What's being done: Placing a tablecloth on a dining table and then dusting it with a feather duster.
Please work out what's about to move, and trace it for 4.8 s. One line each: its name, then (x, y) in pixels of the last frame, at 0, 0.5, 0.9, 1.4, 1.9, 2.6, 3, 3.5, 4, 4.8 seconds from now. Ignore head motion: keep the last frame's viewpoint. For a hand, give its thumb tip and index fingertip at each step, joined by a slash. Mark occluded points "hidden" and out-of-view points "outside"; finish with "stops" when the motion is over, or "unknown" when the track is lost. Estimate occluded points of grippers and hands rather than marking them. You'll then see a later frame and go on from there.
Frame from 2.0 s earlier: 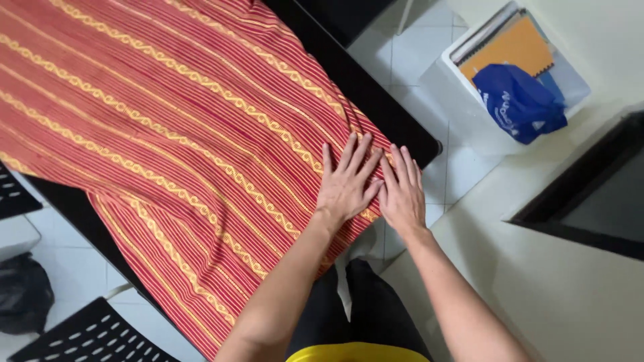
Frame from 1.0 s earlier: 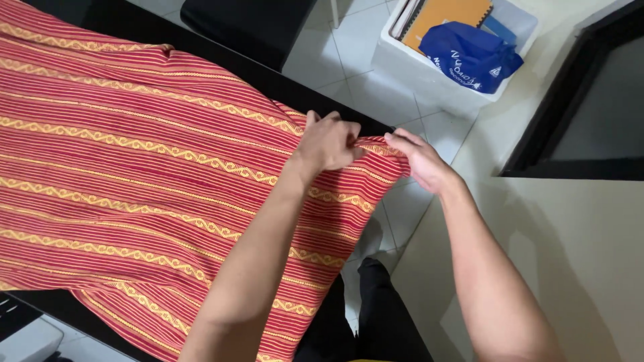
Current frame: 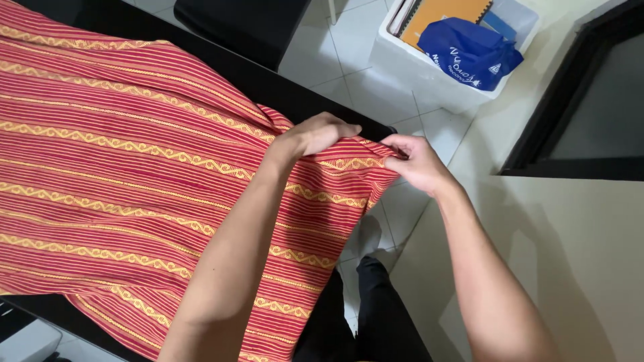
red and yellow striped tablecloth: (166, 181) (161, 182) (159, 186) (148, 189) (147, 189) (143, 189) (142, 192) (140, 190) (143, 188) (170, 169)
left hand: (360, 127)/(357, 134) (328, 153)/(333, 143) (340, 179)/(328, 172) (328, 171)/(324, 168) (335, 175)/(323, 178) (319, 136)/(306, 138) (350, 156)/(340, 151) (346, 165)/(322, 168) (333, 147)/(348, 133) (343, 142)/(332, 113)
right hand: (384, 162)/(376, 153) (374, 168)/(385, 166) (353, 180)/(361, 182) (355, 185)/(357, 166) (363, 191)/(364, 178) (393, 172)/(397, 169) (367, 166)/(372, 161) (365, 164)/(371, 157) (354, 161)/(373, 135) (398, 128)/(416, 114)

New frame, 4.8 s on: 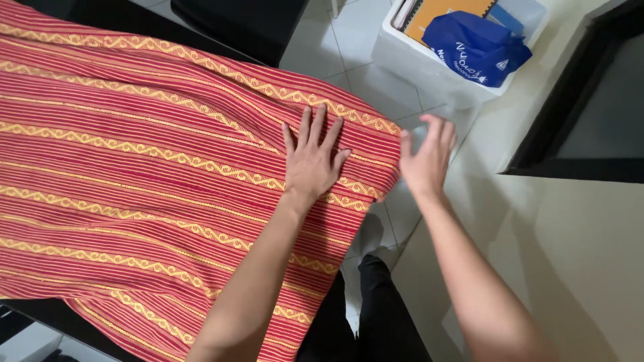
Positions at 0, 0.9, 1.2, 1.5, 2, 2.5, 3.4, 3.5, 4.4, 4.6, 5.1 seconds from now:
red and yellow striped tablecloth: (171, 176) (171, 173) (178, 173) (177, 179) (181, 193) (189, 189) (180, 217) (179, 216) (144, 211) (136, 221) (135, 214)
left hand: (348, 147)/(336, 116) (309, 196)/(300, 165) (303, 218)/(294, 182) (294, 232)/(286, 200) (276, 302)/(258, 269) (259, 332)/(253, 304) outside outside outside outside outside
right hand: (405, 133)/(423, 118) (339, 149)/(351, 116) (300, 227)/(308, 195) (290, 242)/(303, 207) (290, 259)/(299, 227) (257, 337)/(271, 308) outside outside outside outside outside

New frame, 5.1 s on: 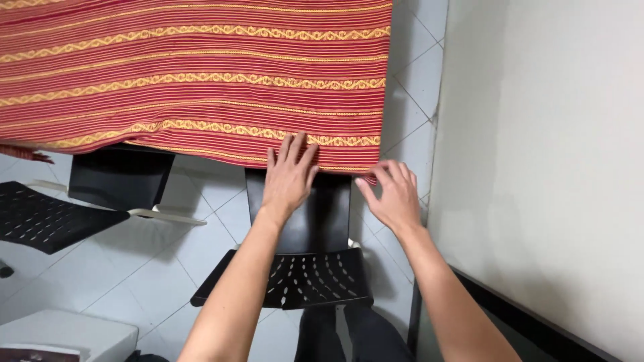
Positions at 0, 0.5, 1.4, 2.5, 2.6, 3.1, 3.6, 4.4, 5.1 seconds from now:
red and yellow striped tablecloth: (196, 70) (200, 69) (225, 45) (225, 45) (225, 45) (228, 68) (223, 77) (224, 79) (212, 77)
left hand: (317, 167)/(314, 142) (272, 151)/(265, 120) (118, 231)/(96, 202) outside (19, 167)/(7, 142) (97, 143)/(107, 128) (108, 137)/(112, 124) (104, 152)/(107, 124) (152, 130)/(157, 103)
right hand: (358, 184)/(369, 177) (314, 158)/(314, 131) (219, 219)/(221, 193) (46, 182)/(52, 153) (59, 166)/(64, 141) (109, 140)/(111, 130) (93, 135)/(104, 121) (103, 145)/(109, 120) (181, 122)/(195, 98)

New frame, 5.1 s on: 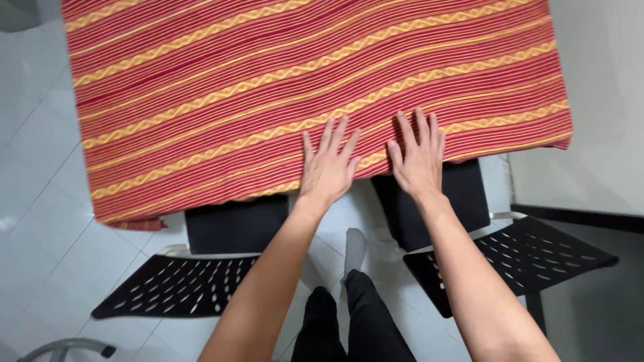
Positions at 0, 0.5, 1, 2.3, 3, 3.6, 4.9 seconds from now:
red and yellow striped tablecloth: (312, 90) (308, 90) (327, 92) (302, 93) (269, 94) (258, 105) (264, 66)
left hand: (359, 159)/(355, 129) (389, 141)/(386, 109) (278, 152)/(264, 126) (188, 137)/(170, 102) (109, 185)/(92, 164) (100, 172)/(74, 141) outside
right hand: (390, 142)/(401, 113) (417, 149)/(425, 120) (334, 142)/(340, 116) (217, 144)/(219, 116) (155, 167)/(155, 137) (108, 171)/(110, 143) outside

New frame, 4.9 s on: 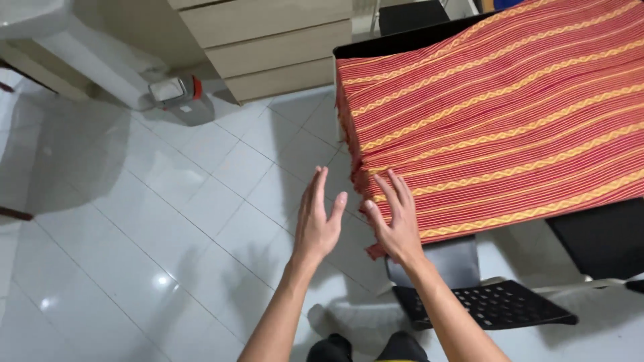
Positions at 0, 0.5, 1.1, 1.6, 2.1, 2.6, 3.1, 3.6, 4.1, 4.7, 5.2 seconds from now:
red and yellow striped tablecloth: (498, 126) (498, 126) (498, 126) (498, 126) (498, 126) (462, 124) (445, 129) (446, 122) (449, 115) (441, 124) (444, 130)
left hand: (342, 193)/(320, 166) (299, 120)/(288, 96) (298, 0)/outside outside outside (412, 43)/(418, 40) (411, 42)/(410, 48) (405, 24)/(411, 27) (400, 13)/(404, 13) (393, 26)/(414, 16) (378, 34)/(393, 28)
right hand: (367, 204)/(377, 176) (333, 136)/(349, 114) (338, 13)/outside outside outside (406, 12)/(418, 19) (400, 7)/(417, 15) (392, 1)/(406, 9) (388, 10)/(404, 16) (389, 27)/(408, 27) (378, 34)/(394, 36)

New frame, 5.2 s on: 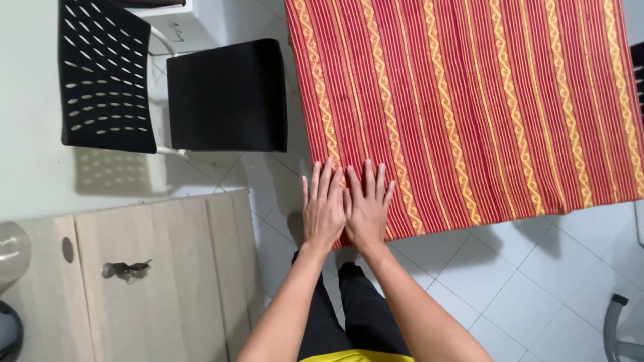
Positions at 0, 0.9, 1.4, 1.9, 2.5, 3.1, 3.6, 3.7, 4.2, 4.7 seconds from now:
red and yellow striped tablecloth: (468, 106) (466, 110) (445, 104) (439, 98) (429, 98) (414, 98) (434, 99) (437, 101) (448, 105) (460, 111)
left hand: (345, 191)/(339, 167) (367, 219)/(356, 184) (456, 199)/(452, 166) (498, 169)/(491, 138) (536, 155)/(535, 124) (539, 159)/(536, 126) (509, 171)/(509, 142) (504, 176)/(503, 146) (430, 187)/(417, 159) (410, 195)/(403, 166)
right hand: (346, 191)/(353, 165) (408, 205)/(423, 179) (467, 186)/(479, 162) (524, 177)/(536, 148) (539, 151)/(546, 125) (601, 159)/(617, 134) (517, 166)/(522, 138) (511, 171)/(519, 142) (514, 168)/(525, 141) (417, 196)/(417, 169)

